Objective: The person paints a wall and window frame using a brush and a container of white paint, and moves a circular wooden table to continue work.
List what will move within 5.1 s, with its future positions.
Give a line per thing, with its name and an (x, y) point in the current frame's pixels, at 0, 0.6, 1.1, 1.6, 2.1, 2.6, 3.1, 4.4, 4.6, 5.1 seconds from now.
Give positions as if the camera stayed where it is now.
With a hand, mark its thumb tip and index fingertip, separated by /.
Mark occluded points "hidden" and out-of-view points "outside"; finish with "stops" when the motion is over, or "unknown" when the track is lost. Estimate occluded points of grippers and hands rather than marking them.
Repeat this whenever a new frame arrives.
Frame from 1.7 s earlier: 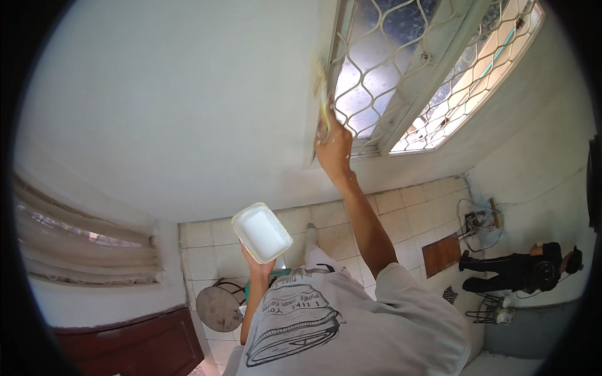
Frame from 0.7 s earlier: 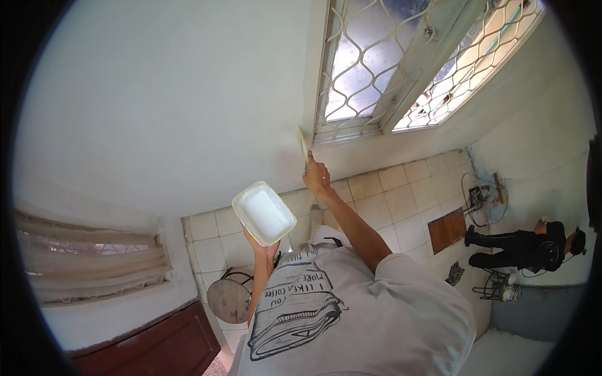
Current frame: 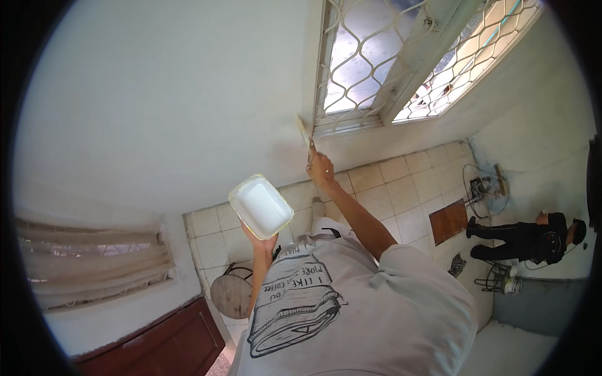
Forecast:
yellow-handled paintbrush: (307, 138) (309, 175) (299, 167) (292, 153) (292, 150) (325, 194) (355, 189) (453, 228) (455, 231) (457, 233)
rectangular tub of white paint: (261, 207) (256, 214) (239, 230) (246, 245) (237, 262) (271, 236) (310, 214) (423, 231) (423, 232) (426, 235)
left hand: (244, 210)/(253, 198) (246, 219)/(252, 209) (236, 240)/(240, 229) (238, 252)/(243, 240) (228, 264)/(235, 246) (259, 231)/(273, 214) (282, 211)/(301, 197) (407, 222)/(422, 217) (407, 225)/(419, 219) (412, 226)/(427, 220)
right hand: (311, 163)/(312, 144) (313, 178)/(308, 182) (300, 168)/(298, 176) (294, 160)/(296, 167) (293, 159)/(295, 167) (336, 203)/(335, 208) (368, 214)/(367, 198) (458, 224)/(455, 228) (461, 225)/(456, 229) (463, 227)/(459, 230)

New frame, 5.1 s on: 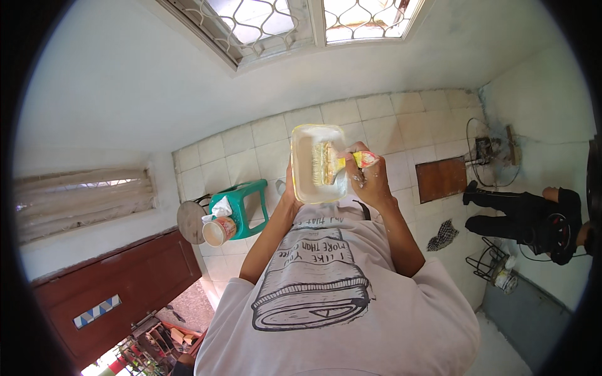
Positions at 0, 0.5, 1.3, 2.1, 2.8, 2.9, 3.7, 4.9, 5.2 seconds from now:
yellow-handled paintbrush: (338, 163) (337, 160) (323, 165) (287, 163) (215, 164) (212, 164) (176, 196) (191, 213) (199, 217)
rectangular tub of white paint: (319, 164) (315, 161) (306, 174) (278, 170) (221, 170) (219, 171) (189, 199) (205, 215) (209, 215)
left hand: (292, 148)/(321, 144) (288, 146)/(318, 142) (288, 167)/(303, 159) (264, 168)/(278, 157) (197, 164)/(219, 151) (195, 165)/(216, 152) (175, 196)/(183, 183) (187, 214)/(199, 198) (190, 213)/(203, 199)
right hand: (349, 155)/(345, 159) (354, 150)/(347, 155) (322, 159)/(323, 158) (284, 158)/(286, 159) (212, 159)/(217, 158) (211, 159)/(214, 157) (172, 192)/(177, 192) (189, 210)/(192, 207) (197, 214)/(201, 212)

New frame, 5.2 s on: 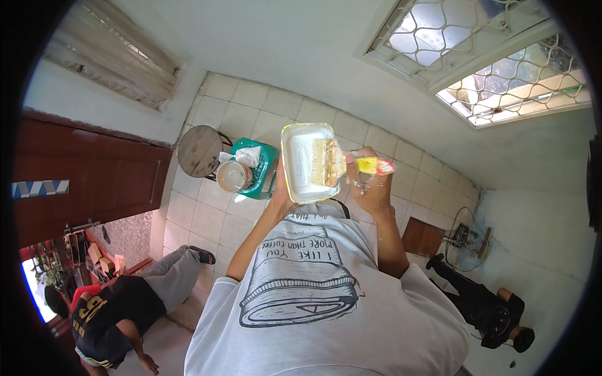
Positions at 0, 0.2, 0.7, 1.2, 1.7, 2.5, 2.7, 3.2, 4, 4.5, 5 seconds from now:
yellow-handled paintbrush: (342, 164) (334, 162) (321, 140) (319, 114) (311, 102) (329, 106) (327, 106) (344, 115) (376, 98) (398, 92) (400, 92)
rectangular tub of white paint: (310, 163) (312, 161) (304, 143) (287, 123) (285, 119) (306, 119) (310, 117) (324, 130) (345, 109) (355, 113) (365, 111)
left hand: (284, 147)/(313, 143) (287, 144)/(317, 141) (278, 126)/(307, 122) (260, 113)/(286, 106) (258, 109)/(283, 104) (281, 104)/(307, 105) (287, 101)/(314, 101) (295, 110)/(321, 117) (320, 88)/(345, 99) (336, 100)/(346, 110) (349, 96)/(364, 102)
right hand: (347, 159)/(350, 160) (334, 158)/(337, 158) (324, 133)/(326, 134) (345, 93)/(334, 106) (334, 84)/(329, 99) (340, 98)/(338, 106) (336, 99)/(337, 107) (355, 110)/(352, 116) (388, 92)/(387, 100) (406, 86)/(405, 95) (408, 87)/(407, 97)

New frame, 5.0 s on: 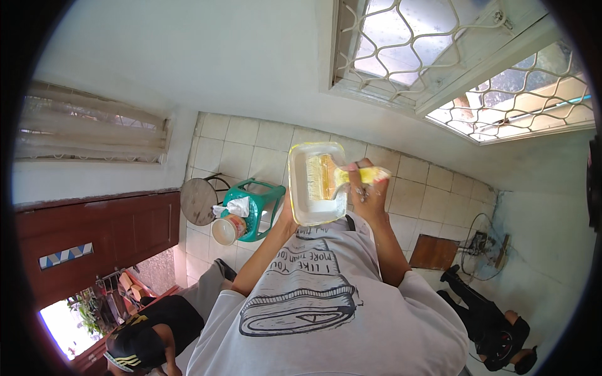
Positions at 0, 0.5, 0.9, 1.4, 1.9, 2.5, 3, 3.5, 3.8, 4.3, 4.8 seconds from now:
yellow-handled paintbrush: (339, 176) (344, 160) (325, 155) (273, 139) (219, 126) (202, 123) (175, 85) (99, 41) (164, 73) (93, 27) (120, 33)
rectangular tub of white paint: (317, 183) (306, 164) (287, 167) (266, 167) (225, 148) (203, 163) (182, 156) (164, 169) (167, 169) (157, 166) (162, 168)
left hand: (295, 172)/(318, 169) (290, 160)/(308, 151) (269, 170)/(286, 159) (248, 164)/(265, 152) (208, 151)/(221, 139) (188, 165)/(198, 153) (171, 164)/(176, 152) (156, 178)/(159, 166) (159, 180)/(163, 168) (149, 175)/(151, 164) (155, 178)/(158, 165)
right hand: (349, 166)/(350, 178) (376, 167)/(359, 165) (382, 172)/(339, 164) (300, 171)/(284, 150) (222, 165)/(243, 120) (200, 147)/(207, 138) (168, 96)/(174, 98) (93, 57)/(99, 56) (156, 73)/(158, 75) (85, 44)/(90, 40) (112, 43)/(116, 41)

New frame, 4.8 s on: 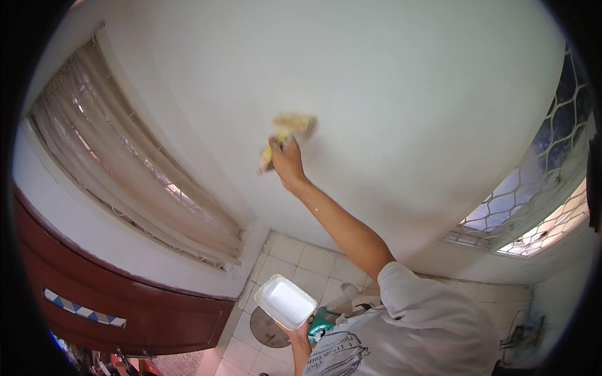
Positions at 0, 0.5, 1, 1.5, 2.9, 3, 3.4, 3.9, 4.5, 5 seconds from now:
yellow-handled paintbrush: (286, 133) (320, 201) (245, 70) (301, 143) (376, 193) (391, 135) (375, 163) (454, 263) (523, 327) (520, 336)
rectangular tub of white paint: (285, 302) (286, 296) (283, 301) (280, 311) (309, 312) (315, 310) (326, 308) (372, 302) (469, 317) (468, 328)
left hand: (274, 309)/(280, 297) (277, 305)/(283, 294) (273, 311)/(276, 300) (271, 320)/(273, 308) (299, 315)/(307, 304) (303, 316)/(312, 306) (314, 315)/(322, 305) (357, 303)/(371, 292) (459, 307)/(472, 302) (459, 322)/(472, 317)
right hand: (272, 138)/(275, 138) (308, 197)/(308, 197) (230, 84)/(235, 79) (290, 142)/(290, 143) (369, 186)/(370, 187) (382, 125)/(386, 125) (366, 170)/(375, 158) (462, 277)/(454, 275) (520, 352)/(522, 345) (526, 339)/(523, 338)

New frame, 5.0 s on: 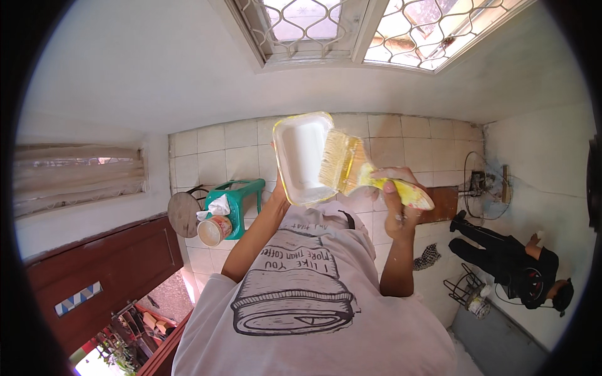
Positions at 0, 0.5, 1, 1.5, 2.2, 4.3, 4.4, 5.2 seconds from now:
yellow-handled paintbrush: (362, 171) (337, 160) (318, 161) (305, 171) (322, 178) (312, 187) (315, 184) (322, 189)
rectangular tub of white paint: (306, 159) (317, 162) (309, 157) (294, 164) (302, 178) (291, 179) (291, 178) (299, 173)
left hand: (275, 150)/(309, 142) (282, 145)/(325, 140) (276, 146)/(314, 137) (264, 155)/(300, 145) (277, 165)/(304, 158) (274, 171)/(294, 162) (275, 171)/(294, 161) (282, 166)/(305, 158)
right hand: (385, 180)/(377, 176) (342, 157)/(339, 159) (318, 155)/(323, 157) (306, 168)/(312, 166) (329, 177)/(331, 172) (314, 183)/(318, 185) (315, 182)/(318, 184) (323, 185)/(327, 186)

